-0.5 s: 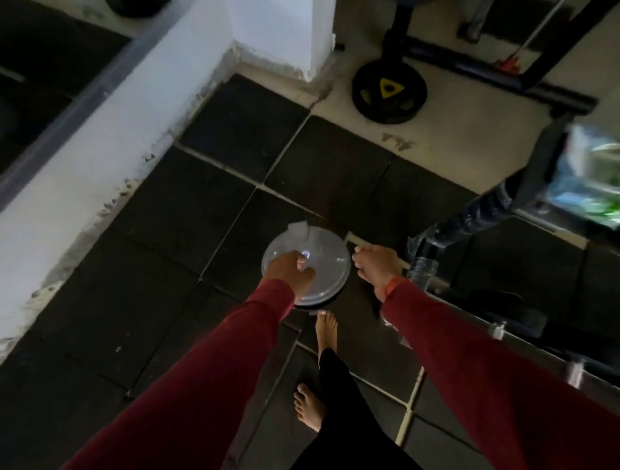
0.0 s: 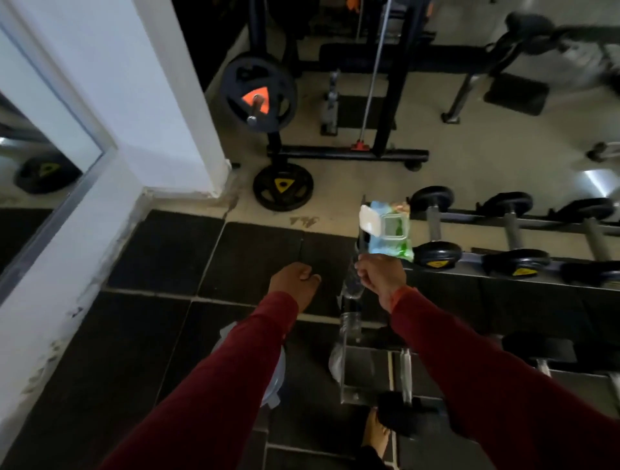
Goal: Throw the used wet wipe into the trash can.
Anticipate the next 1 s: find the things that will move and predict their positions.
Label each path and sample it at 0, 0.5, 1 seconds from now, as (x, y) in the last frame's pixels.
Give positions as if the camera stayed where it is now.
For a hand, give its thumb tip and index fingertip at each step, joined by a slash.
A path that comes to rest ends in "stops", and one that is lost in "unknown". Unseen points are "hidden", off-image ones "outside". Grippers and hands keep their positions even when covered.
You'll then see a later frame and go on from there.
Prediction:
left hand: (317, 275)/(310, 271) (374, 222)/(361, 219) (388, 230)/(384, 225)
right hand: (361, 266)/(358, 266) (414, 213)/(411, 209) (397, 225)/(402, 224)

